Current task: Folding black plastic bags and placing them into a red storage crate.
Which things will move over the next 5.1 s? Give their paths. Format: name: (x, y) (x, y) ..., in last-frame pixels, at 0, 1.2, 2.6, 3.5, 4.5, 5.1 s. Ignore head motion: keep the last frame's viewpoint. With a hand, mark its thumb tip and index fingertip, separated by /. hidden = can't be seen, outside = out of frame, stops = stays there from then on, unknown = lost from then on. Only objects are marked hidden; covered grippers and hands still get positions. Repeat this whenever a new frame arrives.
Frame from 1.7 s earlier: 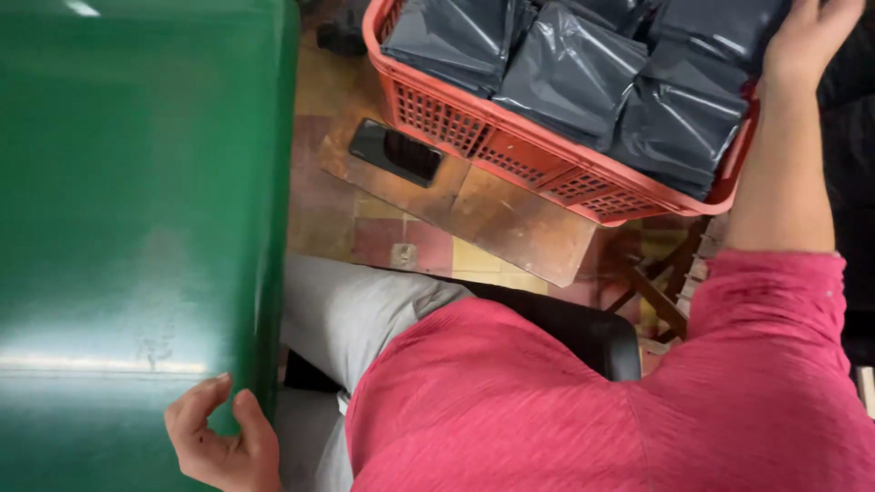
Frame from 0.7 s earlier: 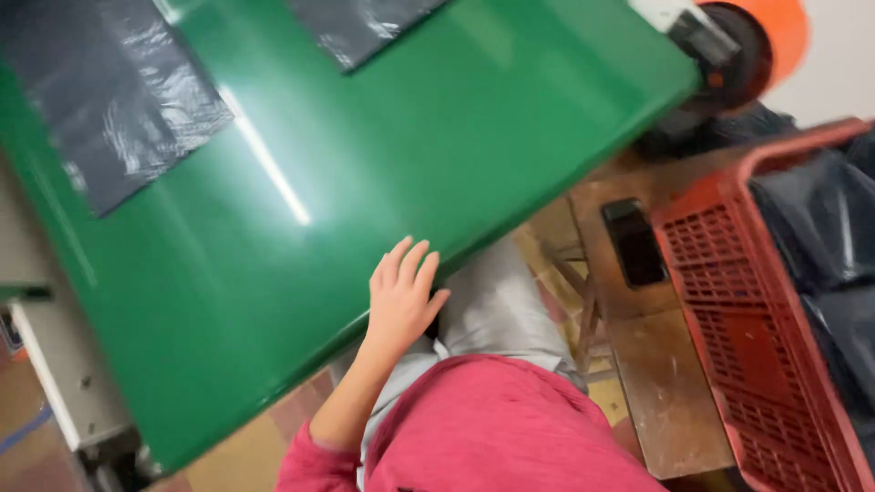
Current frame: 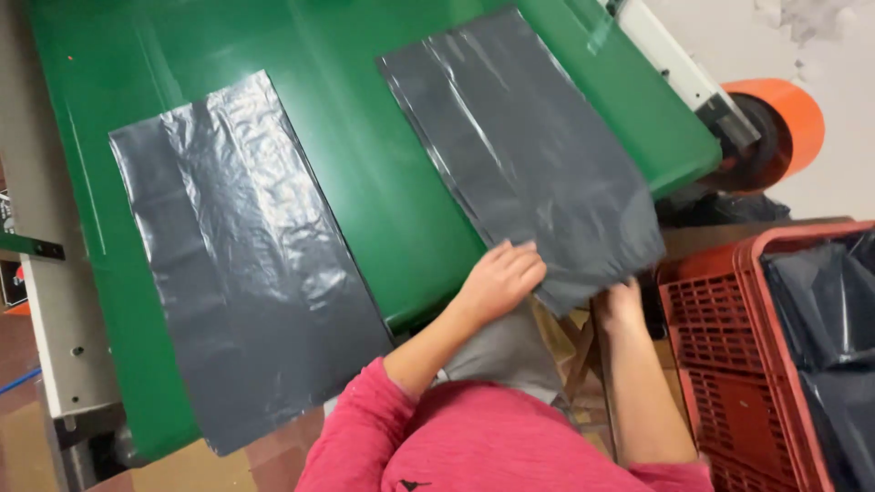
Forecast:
black plastic bag: (522, 157) (505, 136) (516, 169) (487, 185) stops
black plastic bag: (246, 260) (246, 260) (246, 260) (322, 230) (365, 228) (352, 240)
left hand: (529, 280)/(537, 265) (462, 119)/(446, 98) (473, 165)/(471, 177) (344, 351)/(324, 325) (241, 203)/(232, 200) (198, 228)/(260, 220)
right hand: (603, 269)/(608, 252) (532, 98)/(532, 81) (538, 195)/(533, 193) (409, 311)/(385, 297) (353, 158)/(351, 141) (349, 198)/(339, 189)

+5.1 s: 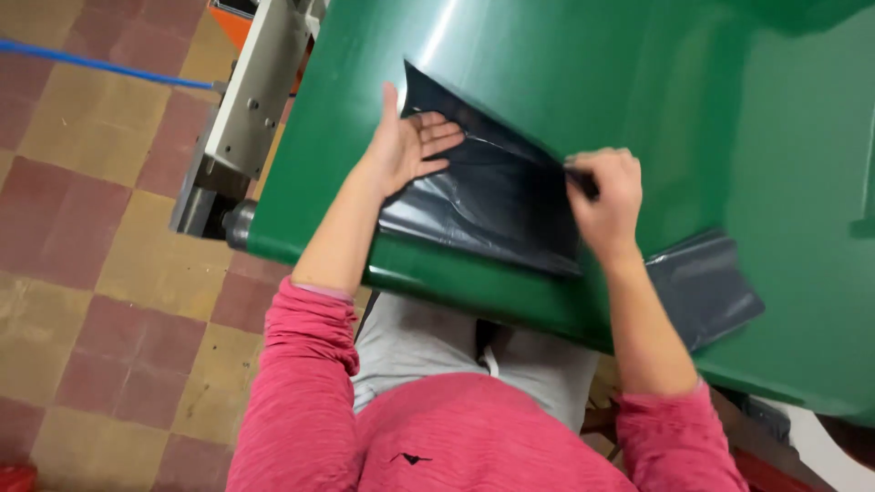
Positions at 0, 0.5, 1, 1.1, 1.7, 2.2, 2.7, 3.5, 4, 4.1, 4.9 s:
black plastic bag: (704, 290) (704, 290) (704, 290) (704, 290) (704, 290) (748, 289) (738, 298) outside outside hidden hidden
black plastic bag: (485, 184) (480, 205) (522, 220) (524, 198) (555, 237) (746, 282) (728, 283) outside outside hidden hidden
left hand: (396, 89)/(447, 120) (396, 233)/(387, 185) (477, 229)/(479, 234) (477, 170)/(486, 192) (548, 217)/(541, 203) (749, 246)/(727, 236) (727, 263)/(736, 242) (640, 392)/(665, 380) (641, 388)/(657, 376) (641, 393)/(660, 378) (601, 366)/(635, 336)
right hand: (567, 182)/(572, 170) (540, 262)/(532, 256) (488, 290)/(483, 268) (518, 256)/(513, 243) (572, 264)/(579, 256) (791, 314)/(850, 321) (776, 319)/(856, 320) outside outside outside (736, 373)/(753, 370)

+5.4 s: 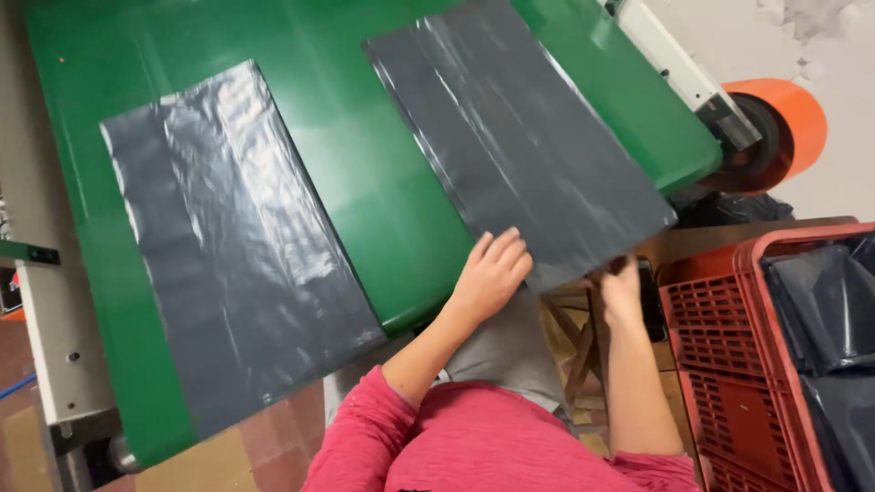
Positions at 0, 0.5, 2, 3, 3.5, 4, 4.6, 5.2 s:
black plastic bag: (520, 144) (534, 192) (498, 121) (518, 177) (524, 194) stops
black plastic bag: (235, 246) (235, 246) (235, 246) (235, 246) (235, 246) (322, 234) (368, 224) (364, 238)
left hand: (516, 274)/(523, 250) (458, 150)/(447, 150) (462, 190)/(472, 172) (491, 172)/(468, 171) (340, 343)/(319, 333) (255, 446)/(245, 412) (246, 194)/(235, 190) (240, 207)/(272, 209)
right hand: (594, 267)/(608, 243) (615, 163)/(622, 146) (564, 134)/(554, 126) (546, 196)/(537, 183) (448, 322)/(439, 307) (400, 378)/(370, 379) (370, 149)/(372, 141) (356, 173)/(347, 157)

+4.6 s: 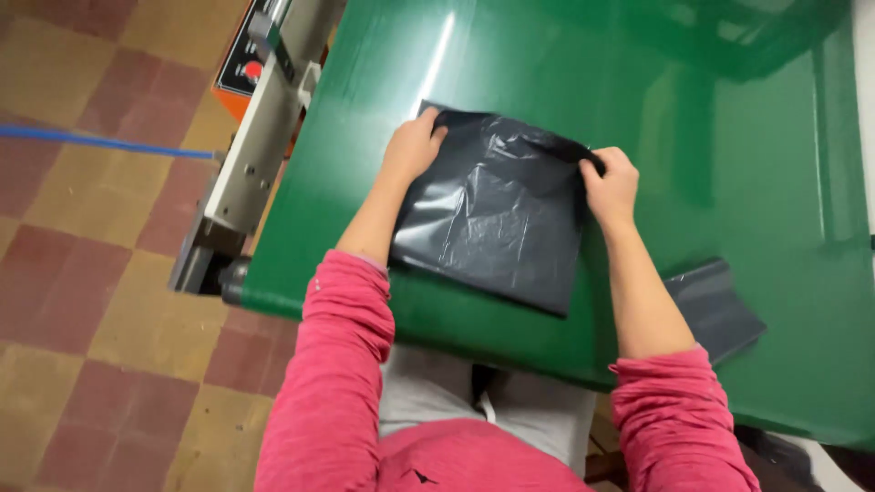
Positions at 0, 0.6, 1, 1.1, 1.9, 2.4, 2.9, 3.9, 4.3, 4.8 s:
black plastic bag: (714, 312) (714, 312) (714, 312) (714, 312) (714, 312) (714, 312) (716, 281) (681, 277) (819, 424) outside
black plastic bag: (492, 208) (489, 211) (469, 223) (467, 232) (480, 234) (504, 246) (677, 261) (646, 249) (740, 330) outside
left hand: (447, 131)/(439, 120) (438, 140)/(453, 155) (393, 185)/(387, 164) (402, 243)/(390, 199) (464, 213)/(446, 212) (521, 246)/(513, 237) (713, 239)/(700, 228) (685, 248)/(686, 215) (856, 464)/outside outside
right hand: (583, 160)/(589, 154) (554, 174)/(559, 155) (527, 274)/(522, 261) (524, 285)/(518, 271) (525, 270)/(516, 262) (546, 287)/(569, 275) (742, 304)/(820, 311) (711, 307)/(772, 290) (834, 437)/outside outside

